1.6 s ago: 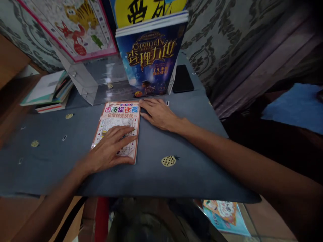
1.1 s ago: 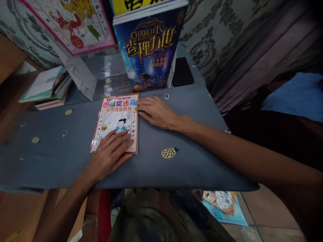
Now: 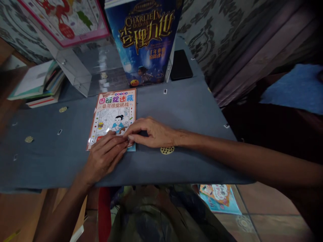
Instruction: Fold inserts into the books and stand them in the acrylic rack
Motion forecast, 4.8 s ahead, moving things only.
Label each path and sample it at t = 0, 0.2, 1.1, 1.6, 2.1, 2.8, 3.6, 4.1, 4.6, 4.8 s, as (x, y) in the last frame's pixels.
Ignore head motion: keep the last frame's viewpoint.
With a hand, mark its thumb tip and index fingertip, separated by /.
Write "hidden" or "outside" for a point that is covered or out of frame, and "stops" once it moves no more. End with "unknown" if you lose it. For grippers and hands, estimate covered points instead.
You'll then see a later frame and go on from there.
thin picture books with orange-bordered cover: (114, 119) (114, 119) (114, 119) (114, 119) (114, 119) (114, 119) (104, 128) (94, 123) (87, 118) (80, 115)
left hand: (125, 149)/(132, 144) (124, 149)/(132, 144) (125, 151)/(131, 145) (123, 142)/(135, 135) (138, 104)/(139, 96) (129, 104)/(133, 97) (94, 108)/(93, 104) (82, 105)/(84, 103) (74, 102)/(78, 100) (68, 100)/(73, 100)
right hand: (130, 137)/(125, 142) (129, 137)/(125, 142) (129, 156)/(134, 156) (129, 155)/(132, 155) (130, 161)/(137, 159) (131, 150)/(125, 134) (132, 152)/(126, 126) (132, 144)/(125, 115) (121, 120)/(123, 99) (115, 117)/(114, 104)

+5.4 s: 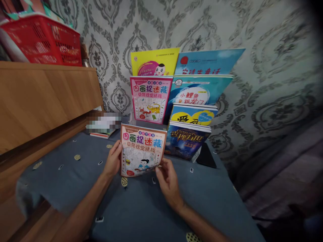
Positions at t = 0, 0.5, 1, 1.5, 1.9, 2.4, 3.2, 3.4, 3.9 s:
thin picture books with orange-bordered cover: (141, 152) (145, 156) (146, 155) (144, 156) (139, 168) stops
left hand: (124, 143)/(124, 140) (125, 150)/(127, 148) (128, 154)/(130, 149) (127, 157)/(129, 151) (129, 161)/(133, 160) (132, 163)/(135, 163) stops
right hand: (157, 166)/(155, 161) (159, 170)/(155, 167) (158, 169)/(155, 166) (158, 172)/(155, 169) (162, 173)/(156, 166) (159, 174)/(154, 167) stops

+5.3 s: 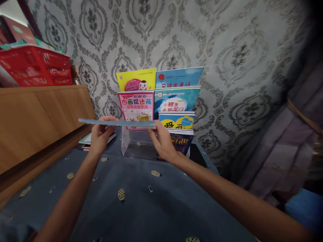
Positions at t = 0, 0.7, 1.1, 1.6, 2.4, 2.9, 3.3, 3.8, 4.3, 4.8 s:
thin picture books with orange-bordered cover: (121, 124) (129, 105) (130, 104) (132, 106) (137, 110) stops
left hand: (117, 124)/(114, 120) (123, 111)/(120, 104) (123, 111)/(121, 107) (124, 112)/(122, 109) (127, 115)/(124, 112) (128, 115)/(125, 112) (128, 117)/(126, 114) (126, 118)/(125, 114) (111, 141)/(112, 136) (105, 142)/(103, 139)
right hand: (149, 129)/(144, 127) (148, 112)/(146, 112) (149, 110)/(146, 103) (148, 105)/(146, 88) (151, 119)/(144, 116) (151, 120)/(144, 117) (151, 120)/(145, 117) (150, 125)/(144, 123) (147, 174)/(141, 175) (151, 180)/(144, 180)

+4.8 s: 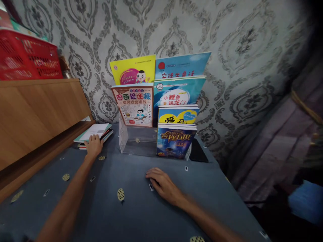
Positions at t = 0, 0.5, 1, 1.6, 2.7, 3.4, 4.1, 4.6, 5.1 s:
white paper booklet: (95, 131) (98, 133) (99, 142) (112, 166) (154, 196) (161, 193) (162, 184) stops
left hand: (101, 140)/(99, 137) (99, 141)/(100, 141) (102, 151)/(104, 149) (112, 152)/(110, 151) (143, 179)/(132, 174) (141, 187)/(149, 177) (148, 178)/(154, 169) (149, 174)/(147, 167) (148, 174)/(148, 166)
right hand: (151, 179)/(144, 179) (151, 180)/(144, 179) (151, 180)/(145, 181) (150, 181)/(144, 181) (160, 178)/(153, 177) (149, 193)/(148, 177) (152, 184)/(153, 169) stops

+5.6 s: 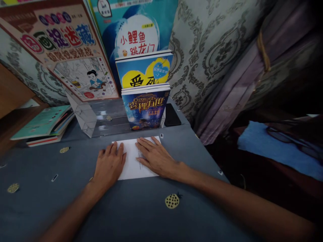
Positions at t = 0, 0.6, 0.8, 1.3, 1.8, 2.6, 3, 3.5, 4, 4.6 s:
left hand: (122, 153)/(123, 145) (122, 153)/(122, 145) (122, 153)/(122, 145) (121, 153)/(122, 145) (106, 157)/(115, 147) (100, 190)/(115, 180) (104, 197)/(121, 186) (133, 198)/(151, 192) (164, 193)/(179, 188) (162, 191)/(177, 187)
right hand: (136, 158)/(134, 145) (159, 145)/(150, 142) (160, 146)/(151, 142) (159, 146)/(151, 142) (159, 146)/(151, 142) (157, 148)/(151, 144) (157, 149)/(151, 144) (157, 149)/(151, 145) (158, 149)/(151, 145) (167, 152)/(156, 148)

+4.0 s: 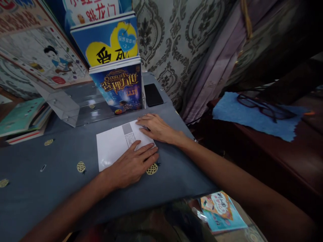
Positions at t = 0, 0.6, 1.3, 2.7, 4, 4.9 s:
white paper booklet: (124, 145) (122, 140) (120, 140) (120, 140) (118, 157) (119, 156)
left hand: (145, 163)/(158, 157) (142, 162)/(156, 157) (143, 164)/(153, 159) (108, 164)/(127, 147) (101, 147)/(106, 143) (102, 147)/(106, 140)
right hand: (140, 129)/(135, 125) (148, 130)/(138, 127) (160, 153)/(147, 147) (156, 154)/(146, 150) (113, 139)/(102, 140) (130, 130)/(125, 133)

